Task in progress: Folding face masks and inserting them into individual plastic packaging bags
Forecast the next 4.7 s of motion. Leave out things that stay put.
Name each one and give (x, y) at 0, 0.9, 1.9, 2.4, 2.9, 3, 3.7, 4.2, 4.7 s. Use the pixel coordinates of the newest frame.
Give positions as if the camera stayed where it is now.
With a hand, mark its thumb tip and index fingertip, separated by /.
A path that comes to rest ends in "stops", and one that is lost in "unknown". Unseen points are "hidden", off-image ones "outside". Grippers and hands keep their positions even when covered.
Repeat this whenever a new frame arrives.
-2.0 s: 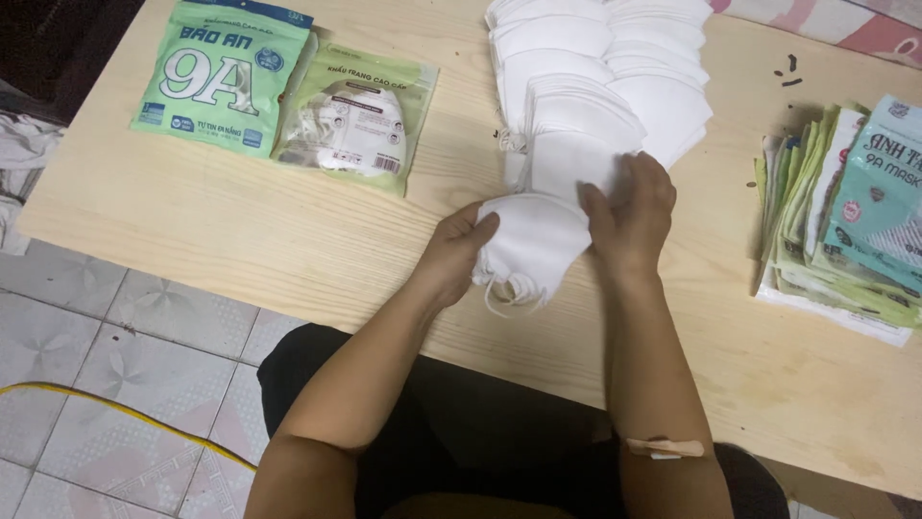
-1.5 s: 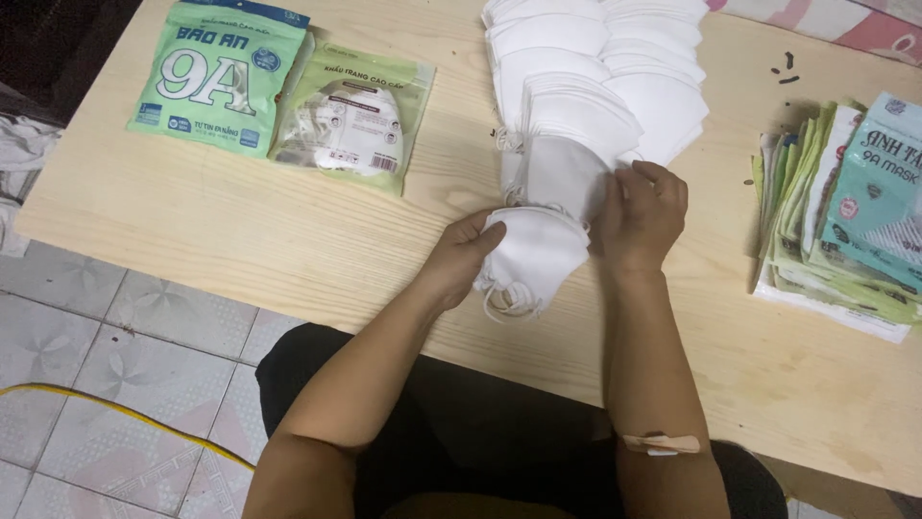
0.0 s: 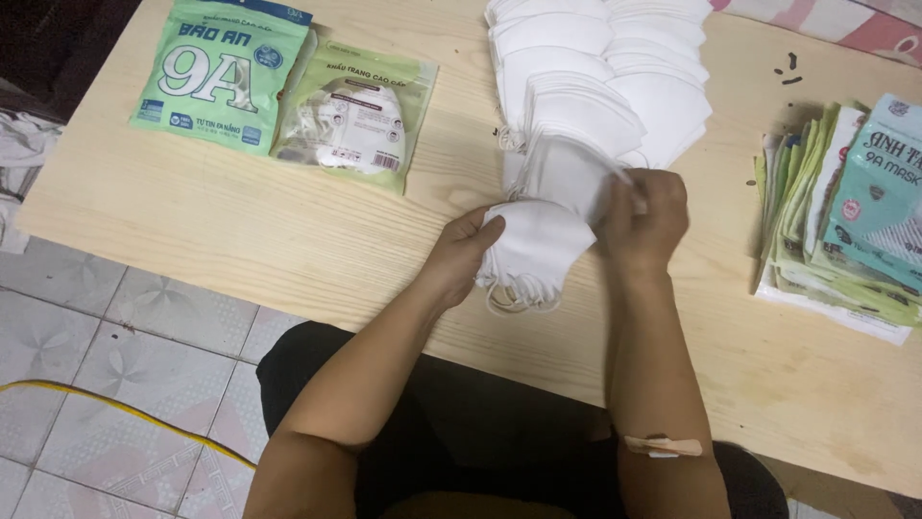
white folded face mask: (571, 174) (536, 241) hidden hidden hidden hidden hidden hidden hidden
white folded face mask: hidden (572, 165) (614, 166) (547, 238) hidden hidden hidden hidden hidden
white folded face mask: hidden hidden hidden (569, 170) (569, 170) (569, 170) (568, 174) (633, 150) (546, 237)
left hand: (502, 219)/(511, 207) (502, 214)/(512, 204) (510, 238)/(528, 224) (500, 200)/(517, 210) (510, 221)/(519, 221) (509, 222)/(519, 223) (507, 216)/(523, 222) (504, 221)/(513, 221) (504, 227)/(520, 217)
right hand: (620, 177)/(627, 174) (562, 232)/(572, 226) (656, 169)/(671, 169) (571, 214)/(582, 210) (595, 191)/(620, 171) (588, 202)/(623, 169) (614, 188)/(624, 183) (689, 174)/(701, 183) (585, 218)/(592, 210)

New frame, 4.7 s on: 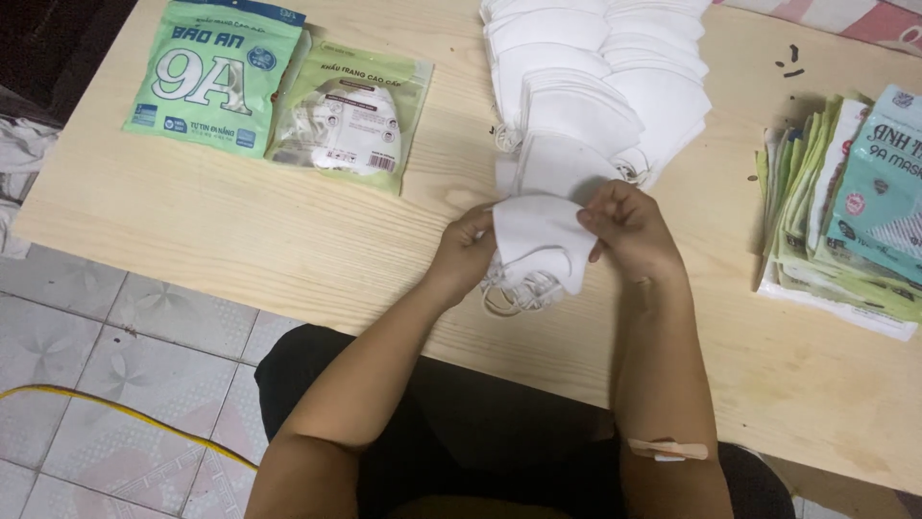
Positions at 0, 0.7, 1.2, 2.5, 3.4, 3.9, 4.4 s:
stack of white folded face masks: (536, 255) (540, 249) (537, 242) (505, 195) (499, 211) (520, 238) (520, 239)
white folded face mask: (569, 164) (569, 164) (626, 157) hidden hidden hidden hidden
left hand: (501, 225)/(517, 215) (512, 216)/(523, 209) (499, 215)/(510, 200) (454, 178)/(463, 166) (457, 188)/(471, 175) (491, 211)/(505, 203) (489, 210)/(504, 202)
right hand: (584, 215)/(590, 206) (594, 198)/(623, 171) (683, 167)/(699, 179) (533, 224)/(562, 190) (606, 179)/(625, 163) (600, 195)/(623, 176) (625, 185)/(640, 191)

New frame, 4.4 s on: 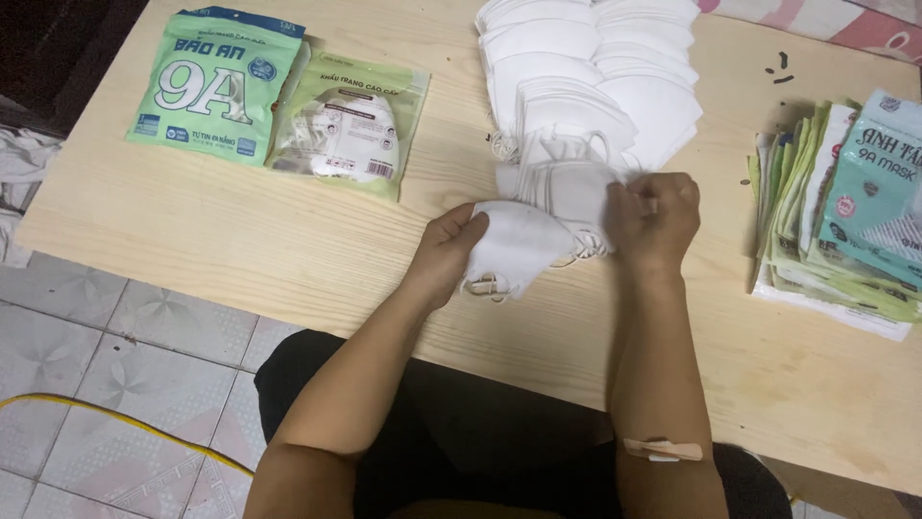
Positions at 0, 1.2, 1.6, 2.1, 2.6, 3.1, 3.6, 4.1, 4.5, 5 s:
white folded face mask: hidden (573, 195) (581, 194) (579, 222) (529, 246) (575, 238) (526, 254) hidden hidden hidden
right hand: (618, 190)/(632, 196) (596, 186)/(612, 167) (621, 183)/(626, 183) (622, 205)/(640, 187) (555, 226)/(558, 209) (606, 213)/(611, 204) (544, 231)/(549, 220) (589, 199)/(607, 176) (605, 195)/(616, 185) (602, 196)/(611, 195)

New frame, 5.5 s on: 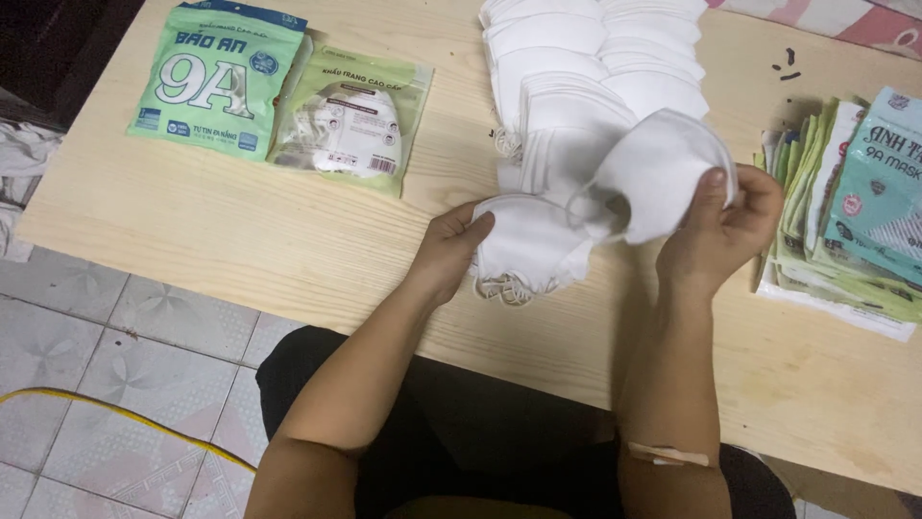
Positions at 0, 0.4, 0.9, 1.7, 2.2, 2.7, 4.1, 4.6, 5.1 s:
stack of white folded face masks: (526, 242) (530, 242) (531, 242) (485, 198) (518, 240) (457, 171) (517, 242) stops
white folded face mask: (663, 173) (535, 232) (534, 235) hidden hidden hidden hidden hidden hidden
white folded face mask: hidden hidden (584, 160) (618, 159) (530, 235) hidden hidden hidden hidden
white folded face mask: hidden hidden hidden (564, 240) (550, 240) (537, 239) (526, 236) (560, 222) (522, 244)
left hand: (492, 217)/(502, 204) (491, 203)/(504, 196) (506, 218)/(511, 204) (439, 179)/(445, 163) (487, 206)/(494, 194) (402, 154)/(407, 141) (481, 199)/(496, 196) (484, 206)/(493, 201) (500, 215)/(500, 203)
right hand: (718, 173)/(732, 177) (568, 209)/(576, 203) (560, 209)/(567, 205) (674, 165)/(685, 174) (567, 218)/(578, 214) (563, 235)/(579, 201) (562, 208)/(571, 204) (609, 202)/(619, 201) (554, 219)/(558, 213)

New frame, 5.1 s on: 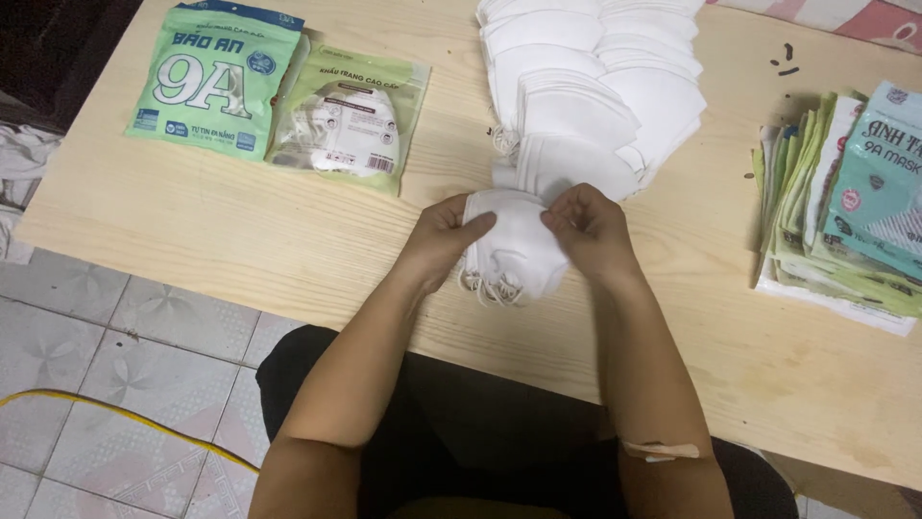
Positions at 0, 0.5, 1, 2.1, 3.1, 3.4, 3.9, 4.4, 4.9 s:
stack of white folded face masks: (513, 244) (444, 160) (453, 174) (499, 251) (554, 262) (552, 277) (546, 260) (495, 232) (485, 224)
white folded face mask: hidden (523, 242) (577, 211) hidden hidden hidden hidden hidden hidden
left hand: (498, 213)/(498, 200) (393, 152)/(390, 135) (410, 161)/(407, 143) (473, 207)/(467, 172) (509, 238)/(520, 212) (511, 245)/(527, 223) (458, 184)/(497, 204) (482, 226)/(483, 198) (430, 174)/(461, 173)
right hand: (551, 216)/(556, 210) (542, 236)/(550, 210) (621, 200)/(613, 190) (542, 275)/(535, 216) (535, 294)/(566, 257) (547, 295)/(556, 267) (562, 251)/(568, 221) (546, 220)/(570, 146) (503, 234)/(516, 214)

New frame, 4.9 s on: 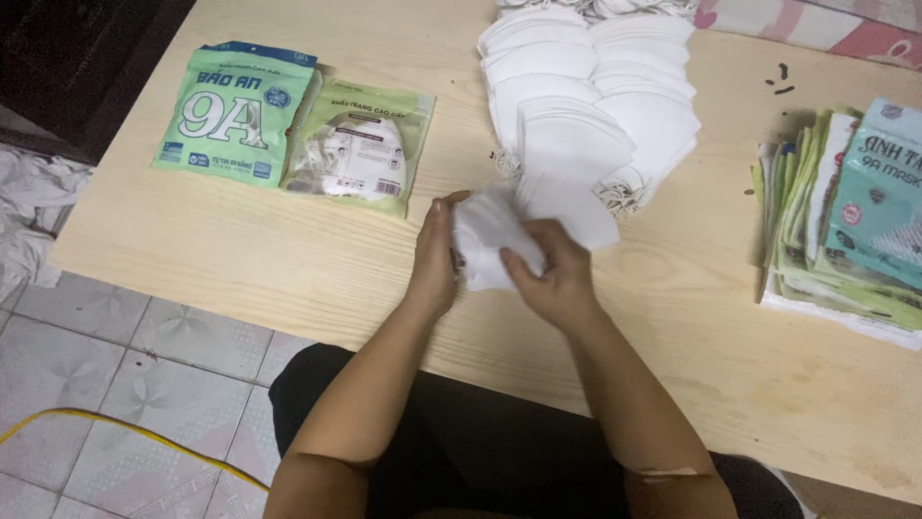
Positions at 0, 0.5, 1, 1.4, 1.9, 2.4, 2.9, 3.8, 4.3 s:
stack of white folded face masks: (491, 241) (476, 281) (481, 280) (484, 281) stops
left hand: (438, 194)/(468, 192) (442, 200)/(468, 229) (448, 205)/(471, 229) (452, 204)/(469, 229) (455, 200)/(474, 226) stops
right hand: (509, 250)/(521, 231) (495, 291)/(497, 255) (512, 269)/(500, 256) (490, 300)/(493, 262) (490, 301)/(491, 258) (499, 274)/(491, 252) (511, 277)/(505, 248) (511, 268)/(502, 231) (500, 275)/(494, 246)

